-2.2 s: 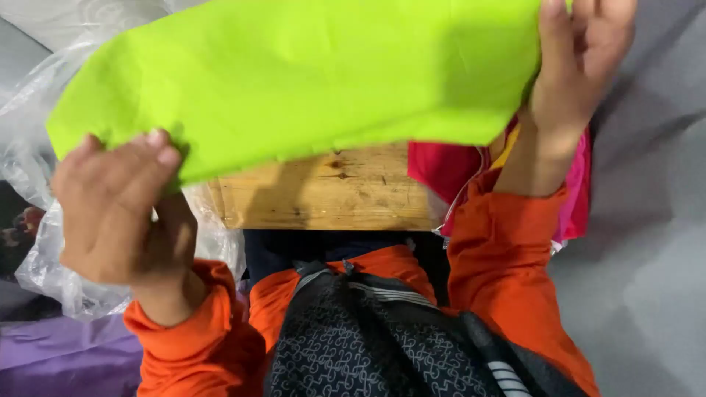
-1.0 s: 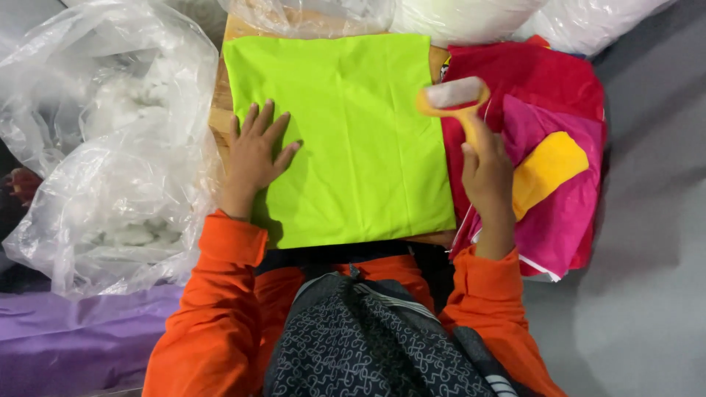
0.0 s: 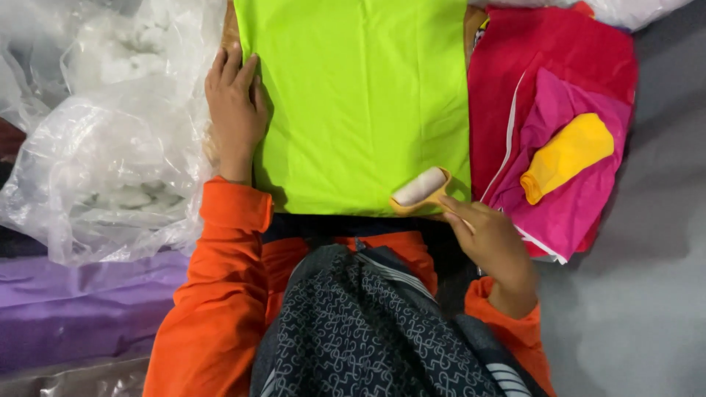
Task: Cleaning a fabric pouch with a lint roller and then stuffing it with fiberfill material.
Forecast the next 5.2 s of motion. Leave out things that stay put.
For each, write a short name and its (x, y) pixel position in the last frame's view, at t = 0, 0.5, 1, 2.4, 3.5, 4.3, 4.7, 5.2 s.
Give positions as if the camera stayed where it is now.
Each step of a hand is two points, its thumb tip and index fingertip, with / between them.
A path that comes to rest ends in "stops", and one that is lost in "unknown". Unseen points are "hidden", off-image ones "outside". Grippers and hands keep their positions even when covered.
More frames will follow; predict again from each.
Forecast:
lint roller with yellow handle: (428, 196) (322, 95) (390, 158) (446, 145) (448, 140) (456, 180) (435, 85) (435, 107)
left hand: (254, 78)/(255, 55) (248, 79)/(250, 55) (246, 75)/(250, 54) (268, 77)/(250, 55) stops
right hand: (448, 218)/(440, 194) (340, 113)/(333, 91) (410, 176)/(404, 158) (462, 166)/(464, 141) (459, 160)/(459, 159) (470, 199)/(464, 186) (444, 99)/(444, 99) (450, 121)/(446, 111)

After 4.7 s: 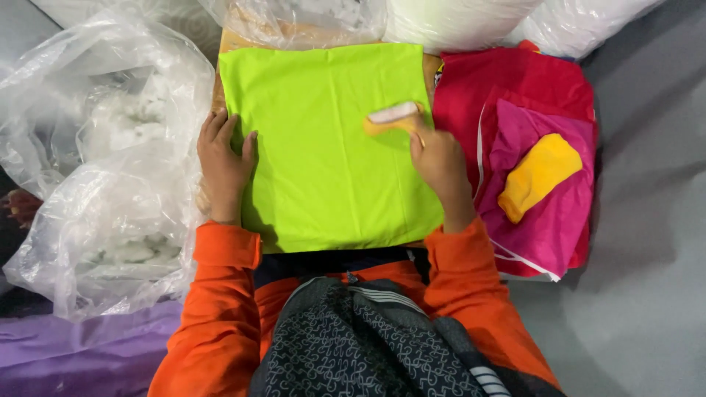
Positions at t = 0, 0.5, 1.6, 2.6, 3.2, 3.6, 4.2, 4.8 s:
lime green fabric pouch: (333, 148) (335, 146) (336, 144) (336, 146) (345, 189) (359, 292) (344, 144) (333, 138)
lint roller with yellow handle: (402, 122) (405, 140) (344, 92) (417, 185) (473, 182) (699, 208) (479, 46) (409, 156)
left hand: (254, 134)/(235, 117) (255, 133)/(234, 116) (254, 132)/(235, 115) (279, 223)/(236, 215) (244, 239)/(248, 244) (67, 334)/(6, 288) (248, 60)/(211, 39) (318, 126)/(311, 95)
right hand: (411, 133)/(413, 133) (418, 152)/(415, 143) (354, 107)/(351, 89) (430, 214)/(437, 206) (462, 218)/(474, 216) (601, 221)/(596, 221) (453, 84)/(466, 75) (421, 177)/(419, 154)

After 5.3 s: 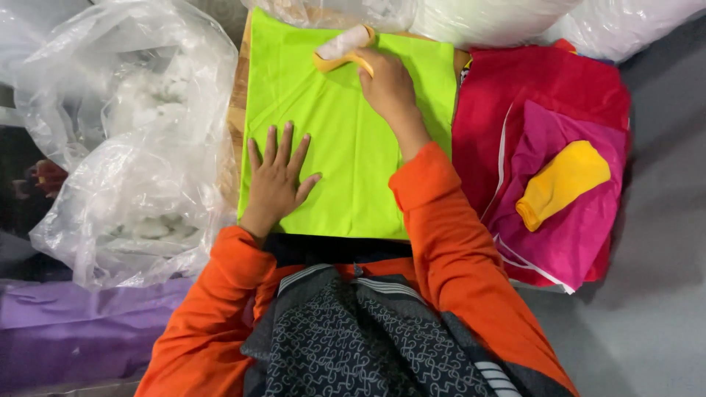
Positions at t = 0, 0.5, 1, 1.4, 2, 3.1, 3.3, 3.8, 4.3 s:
lint roller with yellow handle: (350, 55) (428, 206) (329, 69) (365, 121) (361, 173) (400, 209) (329, 151) (361, 185) (352, 211)
left hand: (320, 175)/(309, 134) (309, 185)/(295, 146) (289, 170)/(265, 134) (287, 168)/(258, 134) (248, 153)/(231, 134) (244, 152)/(230, 134) (243, 151)/(231, 136) (242, 152)/(231, 134) (232, 158)/(233, 136)
right hand: (364, 73)/(354, 53) (440, 219)/(429, 204) (347, 83)/(332, 70) (381, 136)/(367, 121) (373, 189)/(360, 171) (415, 225)/(403, 209) (345, 165)/(330, 151) (377, 203)/(360, 185) (371, 228)/(355, 211)

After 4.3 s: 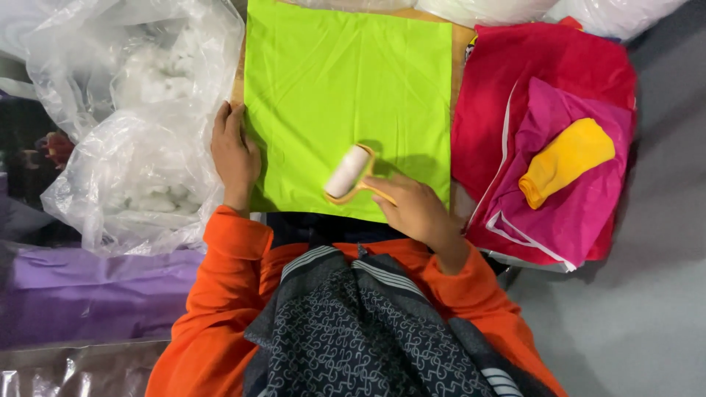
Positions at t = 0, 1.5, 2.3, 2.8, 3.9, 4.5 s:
lint roller with yellow handle: (359, 180) (368, 43) (391, 65) (417, 111) (443, 115) (526, 113)
left hand: (240, 127)/(241, 105) (361, 155)/(355, 120) (360, 155)/(352, 123) (360, 155)/(353, 123) (354, 153)/(349, 127) (263, 161)/(246, 142)
right hand: (377, 197)/(361, 180) (380, 56)/(375, 48) (400, 78)/(396, 63) (428, 128)/(421, 114) (450, 132)/(445, 114) (509, 138)/(530, 117)

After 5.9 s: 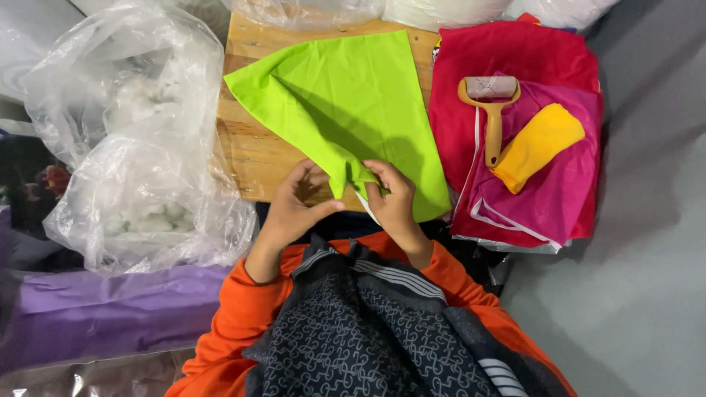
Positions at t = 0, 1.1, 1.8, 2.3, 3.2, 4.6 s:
lime green fabric pouch: (353, 116) (336, 135) (325, 169) (331, 158) (359, 173) (340, 171)
left hand: (349, 206)/(330, 160) (264, 171)/(266, 157) (272, 171)/(289, 168) (263, 166)/(288, 154) (232, 165)/(257, 146) (243, 151)/(229, 129)
right hand: (367, 179)/(362, 163) (387, 186)/(389, 159) (425, 190)/(425, 179) (490, 158)/(461, 123) (433, 165)/(435, 145) (456, 160)/(444, 152)

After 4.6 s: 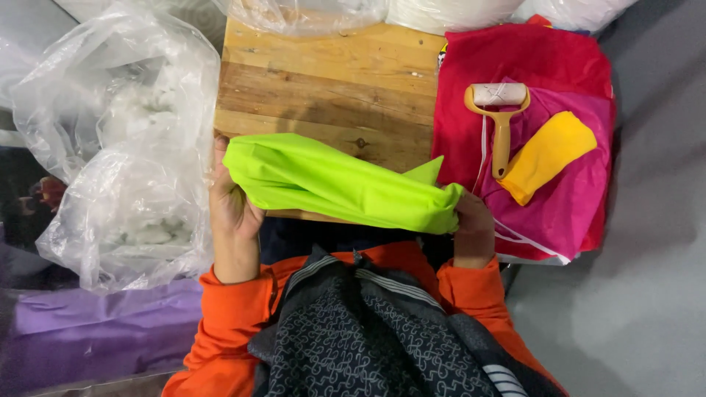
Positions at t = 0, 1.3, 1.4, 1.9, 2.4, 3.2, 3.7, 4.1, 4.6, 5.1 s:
lime green fabric pouch: (342, 185) (353, 180) (350, 177) (373, 175) (371, 176) (343, 174) (360, 178) (368, 169) (340, 172) (341, 151)
left hand: (240, 168)/(225, 145) (227, 161)/(214, 130) (217, 161)/(207, 128) (284, 191)/(271, 131) (276, 183)/(273, 141) (258, 168)/(232, 141) (270, 176)/(270, 166) (304, 201)/(313, 197) (290, 194)/(268, 160) (285, 167)/(279, 143)
right hand: (463, 172)/(450, 162) (429, 180)/(431, 150) (423, 190)/(430, 147) (445, 164)/(458, 148) (486, 166)/(496, 151) (427, 176)/(440, 168) (456, 160)/(446, 162) (410, 162)/(430, 139) (417, 200)/(415, 154) (400, 161)/(394, 131)

